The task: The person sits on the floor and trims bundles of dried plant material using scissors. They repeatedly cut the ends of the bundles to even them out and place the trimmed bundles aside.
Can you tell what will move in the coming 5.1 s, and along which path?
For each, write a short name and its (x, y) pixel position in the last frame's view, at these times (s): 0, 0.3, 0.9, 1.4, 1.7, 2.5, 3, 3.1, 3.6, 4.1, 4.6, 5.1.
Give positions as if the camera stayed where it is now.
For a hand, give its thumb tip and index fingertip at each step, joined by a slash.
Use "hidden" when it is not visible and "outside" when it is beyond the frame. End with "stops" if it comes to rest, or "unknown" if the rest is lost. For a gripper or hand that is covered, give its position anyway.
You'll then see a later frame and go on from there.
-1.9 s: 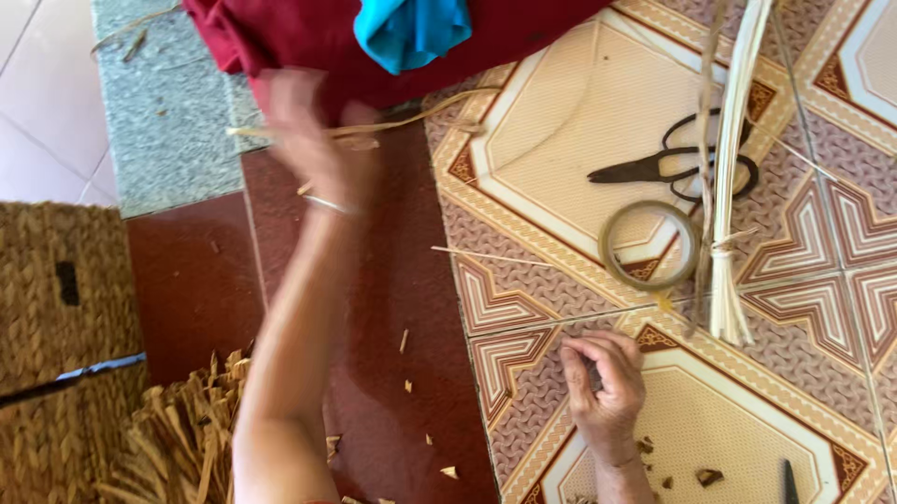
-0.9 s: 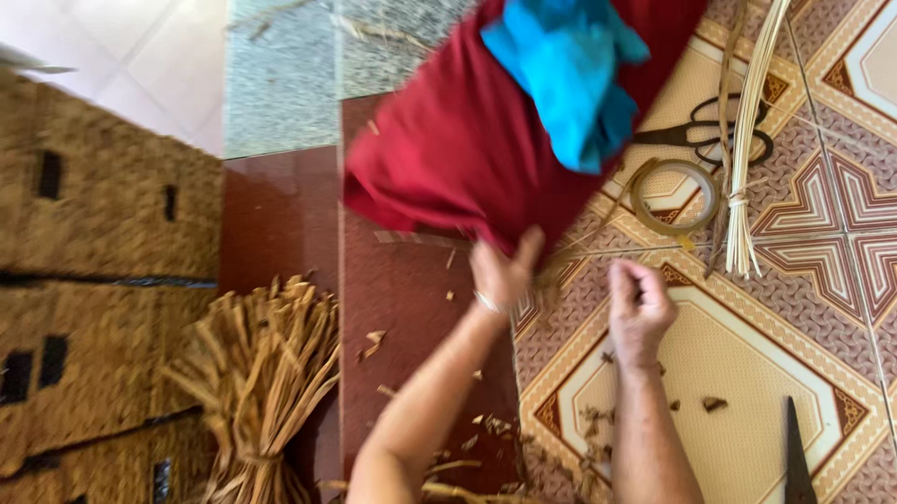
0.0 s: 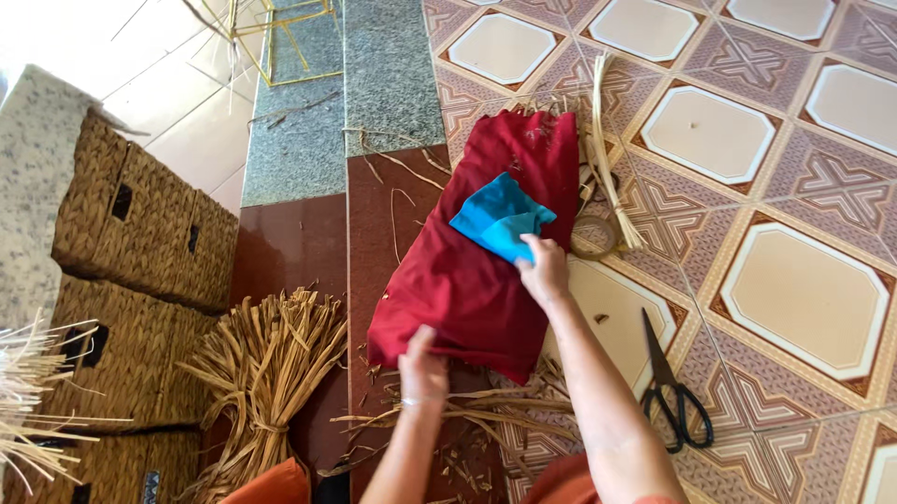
red cloth: (476, 259) (489, 251) (517, 226) (507, 220) (505, 218) (584, 189) (618, 239) (625, 248) (654, 291) (668, 297) (670, 289) (676, 297)
blue cloth: (502, 218) (620, 233) (761, 421) stops
tied bundle of dried stalks: hidden hidden hidden hidden (458, 329) (476, 254) (424, 248) (419, 250) stops
left hand: (427, 329)/(424, 319) (371, 302)/(385, 293) (549, 331)/(535, 291) (562, 421)/(581, 380) (560, 411)/(567, 378) (494, 335)/(468, 278) (398, 311)/(387, 279) (380, 308)/(373, 282) (351, 296)/(340, 273) (426, 335)/(465, 297) (407, 331)/(434, 293) (518, 330)/(487, 268)
right hand: (521, 260)/(531, 226) (654, 265)/(663, 259) (670, 323)/(682, 313) (470, 346)/(474, 322) (456, 325)/(462, 311) (770, 128)/(750, 108) unknown

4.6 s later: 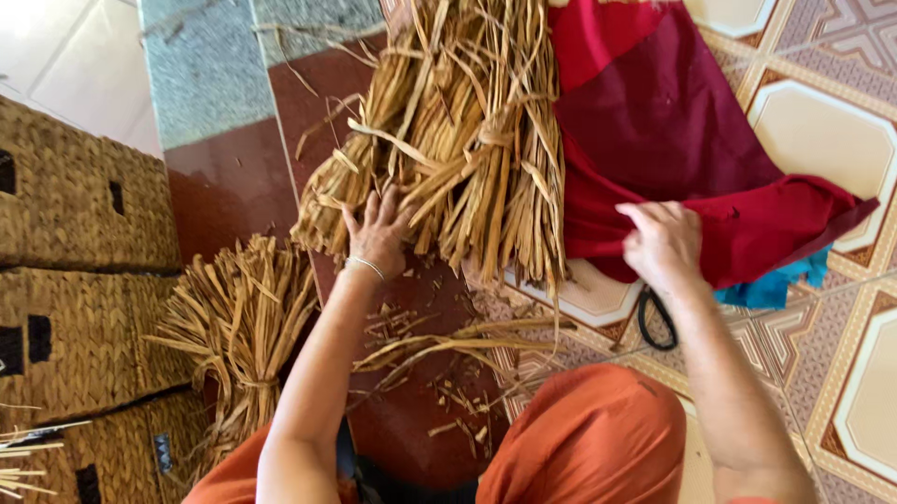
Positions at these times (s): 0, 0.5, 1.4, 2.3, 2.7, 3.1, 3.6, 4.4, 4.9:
red cloth: (673, 161) (661, 182) stops
loose bundle of dried stalks: (538, 147) (538, 147) (551, 151) (543, 169) (568, 189) (562, 199) (474, 303) (365, 331) (293, 319)
tied bundle of dried stalks: (488, 147) (488, 147) (515, 148) (503, 168) (488, 139) (387, 190) (344, 301) stops
left hand: (387, 253)/(409, 207) (506, 232)/(464, 169) (526, 230)/(470, 179) (494, 230)/(490, 212) (463, 207)/(454, 178) (407, 239)/(359, 204) (503, 308)/(453, 235) (380, 364)/(388, 350) (302, 376)/(313, 334)
right hand: (634, 233)/(622, 210) (517, 214)/(560, 200) (531, 211)/(533, 208) (534, 219)/(521, 209) (550, 210)/(538, 218) (543, 243)/(533, 240) (437, 357)/(458, 330) (476, 348)/(470, 334) (522, 315)/(518, 319)

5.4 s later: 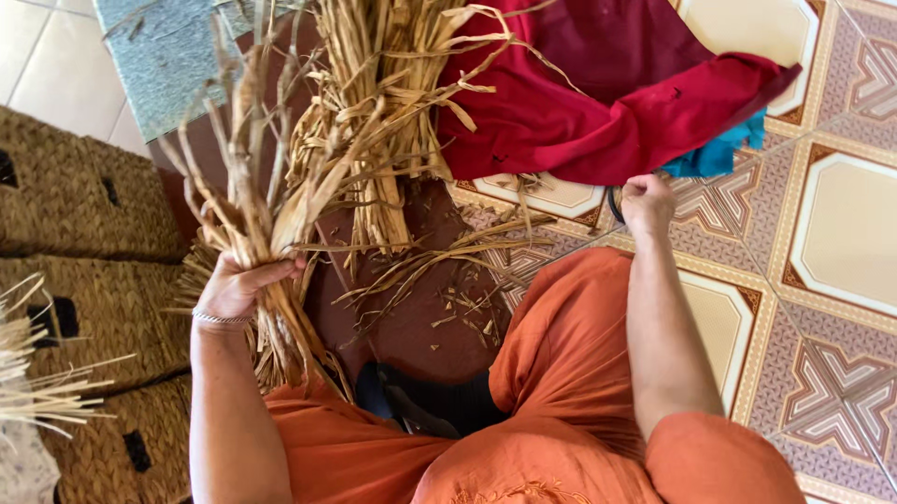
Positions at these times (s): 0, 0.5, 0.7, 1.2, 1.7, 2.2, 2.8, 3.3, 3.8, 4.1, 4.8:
large black scissors: (617, 203) (626, 205) (664, 215) (525, 249) (437, 250) (464, 282) (429, 304) (458, 256) (450, 217) (447, 208) (484, 212)
loose bundle of dried stalks: (266, 231) (268, 229) (257, 222) (254, 218) (254, 225) (241, 218) (262, 219) (243, 231) (248, 233) (250, 238) (248, 249)
left hand: (288, 268)/(289, 250) (292, 257)/(296, 240) (283, 234)/(285, 230) (276, 228)/(274, 215) (277, 240)/(278, 224) (273, 223)/(268, 216) (291, 221)/(288, 216) (257, 243)/(262, 240) (265, 258)/(267, 243) (268, 261)/(272, 252) (272, 274)/(270, 260)
right hand: (615, 171)/(620, 166) (627, 222)/(647, 186) (647, 229)/(671, 202) (562, 247)/(506, 257) (453, 224)/(415, 257) (484, 281)/(448, 285) (448, 326)/(419, 307) (475, 251)/(440, 241) (476, 209)/(426, 210) (472, 203)/(425, 218) (496, 200)/(459, 207)

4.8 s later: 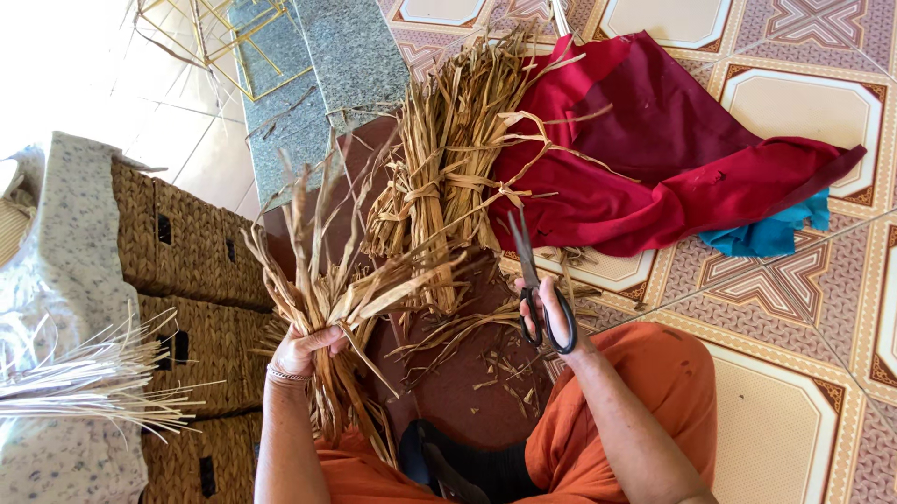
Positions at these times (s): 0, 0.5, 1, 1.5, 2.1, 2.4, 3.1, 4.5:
large black scissors: (534, 287) (534, 268) (497, 290) (517, 285) (507, 323) (501, 325) (517, 309) (492, 324)
loose bundle of dried stalks: (322, 308) (331, 318) (352, 313) (366, 311) (391, 296) (403, 290) (411, 291) (411, 296)
left hand: (338, 331)/(338, 319) (350, 337)/(352, 336) (366, 347)/(368, 340) (378, 345)/(377, 342) (392, 333)/(395, 327) (403, 333)/(404, 314) (407, 329)/(404, 319) (407, 321)/(399, 288)
right hand: (545, 277)/(511, 281) (545, 261)/(516, 271) (506, 294)/(486, 283) (522, 289)/(497, 291) (529, 345)/(487, 312) (533, 328)/(481, 312) (531, 332)/(499, 300) (493, 342)/(480, 323)

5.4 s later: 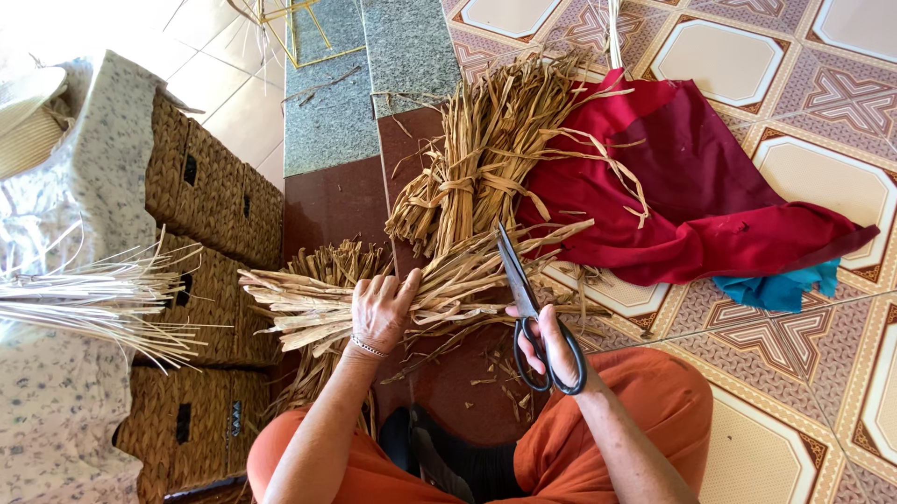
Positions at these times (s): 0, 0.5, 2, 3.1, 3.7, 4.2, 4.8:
large black scissors: (531, 312) (573, 312) (591, 287) (572, 316) (516, 308) (508, 313) (568, 325)
loose bundle of dried stalks: (418, 291) (409, 274) (392, 261) (359, 250) (385, 252) (398, 258) (365, 259)
left hand: (406, 285)/(415, 265) (395, 287)/(396, 264) (392, 290)/(392, 271) (378, 250)/(379, 249) (400, 259)/(405, 256) (414, 256)/(417, 257) (361, 263)/(379, 270)
right hand: (553, 310)/(507, 311) (580, 322)/(550, 304) (609, 283)/(573, 280) (552, 319)/(566, 290) (506, 332)/(522, 285) (499, 325)/(510, 309) (556, 331)/(563, 343)

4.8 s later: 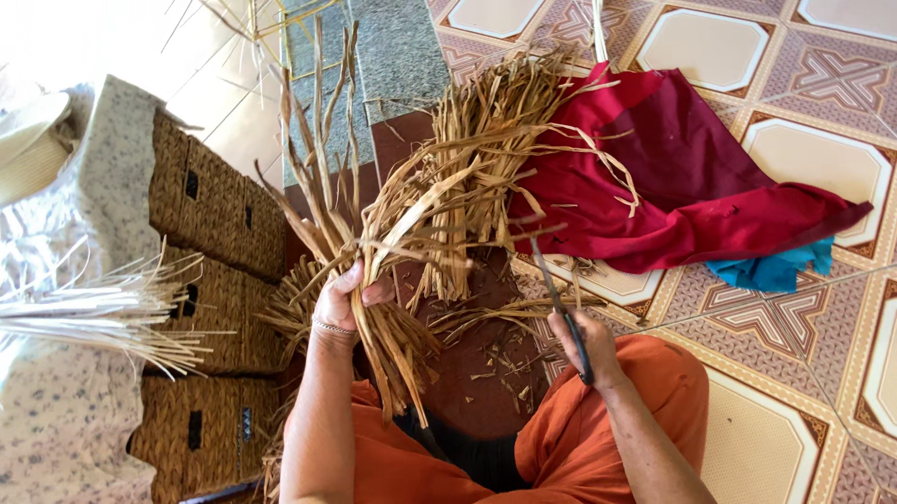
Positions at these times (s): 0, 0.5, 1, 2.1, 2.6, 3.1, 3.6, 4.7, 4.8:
large black scissors: (563, 315) (584, 333) (525, 312) (573, 291) (576, 312) stops
loose bundle of dried stalks: (359, 259) (358, 259) (368, 265) (391, 250) (500, 255) outside (889, 404) (846, 379) (846, 384)
left hand: (355, 263)/(373, 269) (357, 274)/(378, 272) (373, 286)/(384, 294) (413, 241)/(416, 243) (523, 246)/(500, 228) (531, 301)/(528, 270) (565, 335)/(567, 318) (684, 329)/(667, 335) (687, 333)/(672, 336)
right hand: (551, 321)/(560, 334) (600, 355)/(557, 310) (552, 314)/(499, 310) (554, 304)/(574, 293) (489, 340)/(497, 310) outside (808, 374)/(805, 372) (758, 369)/(748, 359) (756, 373)/(749, 367)

